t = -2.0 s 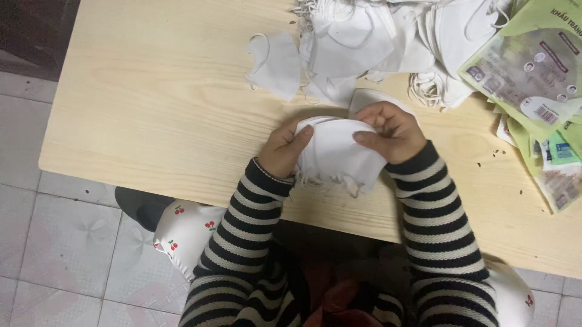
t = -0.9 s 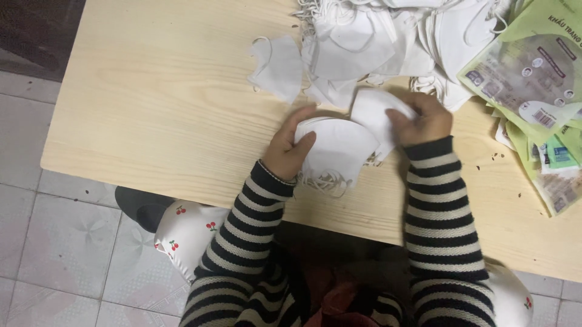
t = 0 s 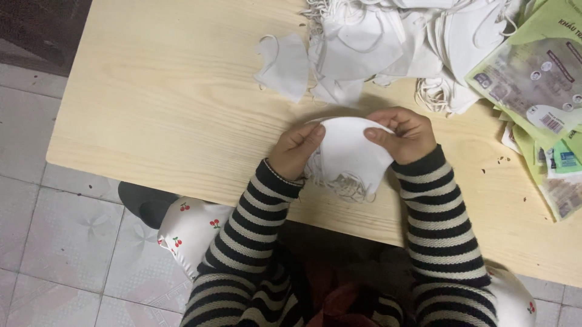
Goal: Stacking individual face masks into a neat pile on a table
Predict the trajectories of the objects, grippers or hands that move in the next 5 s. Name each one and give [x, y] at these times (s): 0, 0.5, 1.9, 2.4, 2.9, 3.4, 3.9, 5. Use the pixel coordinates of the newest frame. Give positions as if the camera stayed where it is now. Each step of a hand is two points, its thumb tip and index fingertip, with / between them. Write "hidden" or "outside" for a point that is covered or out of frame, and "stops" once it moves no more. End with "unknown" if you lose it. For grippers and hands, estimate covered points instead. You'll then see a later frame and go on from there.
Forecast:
stack of white face masks: [351, 153] [345, 154] [350, 154] [357, 153] [345, 150] [166, 136] [211, 127] [239, 138]
white face mask: [284, 66] [284, 66] [284, 66] [284, 66] [284, 66] [284, 66] [281, 56] [325, 143]
left hand: [324, 125]/[341, 126] [329, 130]/[327, 133] [328, 131]/[335, 131] [318, 127]/[329, 124] [316, 136]/[321, 127] [162, 118]/[168, 88] [175, 114]/[190, 85] [218, 114]/[229, 101]
right hand: [363, 133]/[369, 117] [355, 136]/[362, 117] [370, 123]/[377, 121] [373, 128]/[383, 121] [375, 116]/[376, 115] [306, 99]/[314, 97] [289, 74]/[299, 58] [328, 141]/[330, 126]

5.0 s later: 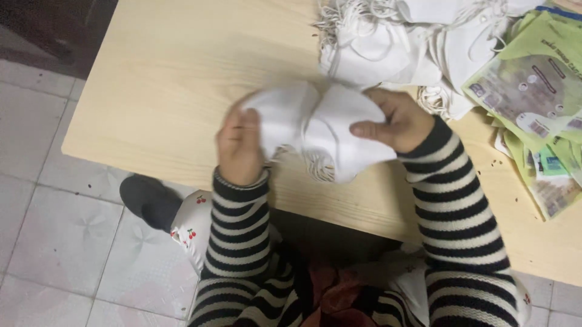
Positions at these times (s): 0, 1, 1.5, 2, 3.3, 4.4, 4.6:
stack of white face masks: [318, 165] [318, 165] [343, 146] [415, 115] [437, 95] stops
stack of white face masks: [280, 118] [269, 112] [283, 122] [361, 130] [352, 141] [361, 147] [361, 146]
left hand: [250, 104]/[260, 93] [224, 102]/[230, 94] [253, 103]/[263, 90] [335, 109]/[340, 99] [331, 125]/[339, 117] [341, 127]/[347, 121] [341, 127]/[346, 119]
right hand: [346, 133]/[348, 120] [350, 111]/[354, 108] [340, 147]/[346, 120] [419, 114]/[427, 94] [444, 101]/[452, 103] [411, 112]/[428, 96] [409, 117]/[432, 97]

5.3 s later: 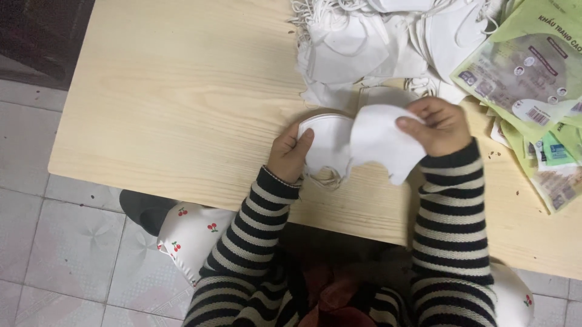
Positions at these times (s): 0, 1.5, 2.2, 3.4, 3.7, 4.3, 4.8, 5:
stack of white face masks: [327, 145] [338, 150] [320, 147] [334, 154] [341, 153] [340, 155] [333, 152] [322, 153]
white face mask: hidden [387, 109] [361, 154] hidden hidden hidden hidden hidden
white face mask: hidden hidden hidden hidden hidden [386, 110] [400, 130] [362, 150]
left hand: [310, 124]/[316, 115] [318, 130]/[325, 130] [313, 128]/[322, 125] [316, 130]/[325, 133] [320, 137]/[324, 125] [318, 138]/[327, 118] [314, 139]/[324, 130] [311, 128]/[330, 131]
right hand: [394, 122]/[404, 110] [395, 106]/[409, 92] [370, 128]/[376, 116] [362, 128]/[365, 118] [360, 119]/[365, 112] [394, 108]/[415, 92] [424, 110]/[434, 102] [379, 129]/[382, 117]

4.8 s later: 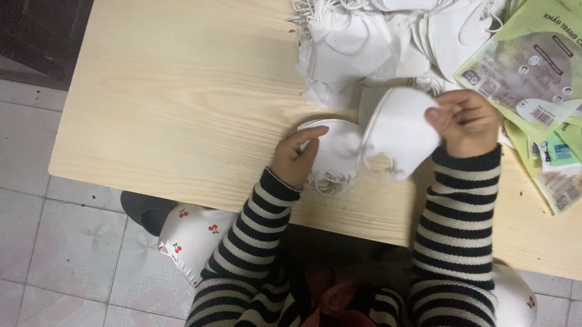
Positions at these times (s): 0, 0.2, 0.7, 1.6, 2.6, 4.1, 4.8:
stack of white face masks: [335, 152] [323, 153] [325, 156] [339, 153] [336, 151] [333, 158] [335, 157]
bunch of white face masks: hidden hidden hidden hidden [348, 50] [401, 119] [374, 135]
white face mask: [402, 130] [364, 151] [356, 146] hidden hidden hidden hidden
left hand: [316, 139]/[325, 130] [312, 128]/[331, 131] [314, 128]/[328, 142] [319, 131]/[324, 127] [317, 134]/[326, 137] [321, 134]/[322, 141] [317, 137]/[326, 137]
right hand: [426, 110]/[436, 102] [381, 129]/[384, 117] [378, 123]/[381, 115] [382, 108]/[400, 89] [354, 110]/[362, 96] [412, 112]/[428, 88] [354, 68]/[396, 32]

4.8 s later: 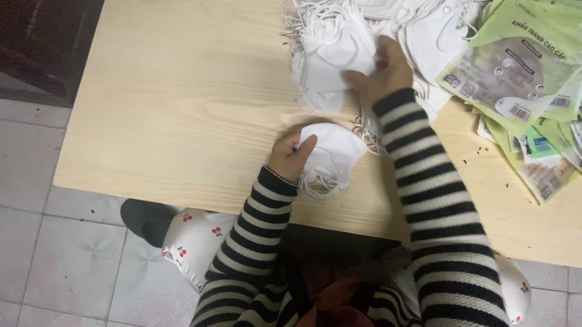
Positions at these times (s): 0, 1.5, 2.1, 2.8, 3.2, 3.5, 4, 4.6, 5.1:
stack of white face masks: [331, 154] [328, 156] [327, 159] [328, 160] [323, 165] [310, 161] [308, 163] [297, 154] [281, 150]
white face mask: [322, 101] [322, 101] [322, 101] [322, 101] [322, 101] [322, 101] [322, 101] [321, 91] [329, 110]
bunch of white face masks: [335, 60] [406, 118] [420, 131] [416, 147] [397, 134] [377, 122] [377, 122] hidden hidden
bunch of white face masks: hidden [335, 59] [335, 59] [335, 59] [335, 59] [325, 62] [370, 58] [450, 120] [450, 120]
left hand: [314, 136]/[322, 137] [314, 138]/[322, 135] [313, 139]/[319, 137] [313, 135]/[316, 139] [313, 139]/[314, 145] [298, 141]/[302, 149] [292, 141]/[278, 158] [286, 130]/[286, 135] [266, 129]/[267, 132]
right hand: [345, 72]/[381, 39] [435, 125]/[438, 123] [476, 131]/[459, 129] [399, 121]/[416, 111] [390, 92]/[384, 83] [319, 69]/[365, 49] [404, 62]/[414, 50] [334, 103]/[352, 82] [358, 115]/[358, 107]

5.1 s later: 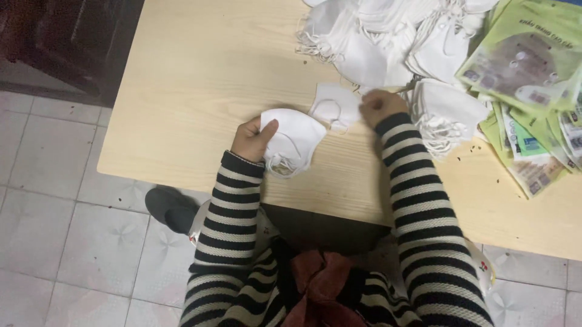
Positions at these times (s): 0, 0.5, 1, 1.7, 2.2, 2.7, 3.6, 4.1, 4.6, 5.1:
stack of white face masks: [292, 138] [298, 142] [324, 133] [320, 137] [325, 142] [327, 134] [328, 135] [317, 142] [313, 140] [322, 143]
white face mask: [336, 104] [346, 106] [375, 126] [343, 147] [337, 146] hidden hidden hidden hidden hidden
white face mask: hidden hidden hidden hidden hidden [436, 105] [412, 127] [346, 138] [343, 130] [331, 142]
left hand: [279, 119]/[280, 122] [286, 123]/[287, 125] [316, 108]/[320, 109] [318, 115]/[324, 127] [322, 122]/[324, 134] [316, 117]/[326, 108] [311, 119]/[321, 114] [309, 117]/[320, 116] [308, 119]/[316, 118] [307, 117]/[321, 118]
right hand: [362, 107]/[363, 101] [353, 107]/[362, 97] [371, 152]/[376, 114] [337, 130]/[340, 124] [333, 127]/[336, 119] [427, 104]/[450, 80] [437, 100]/[446, 96] [367, 112]/[371, 110] [367, 109]/[371, 107] [346, 118]/[348, 116]

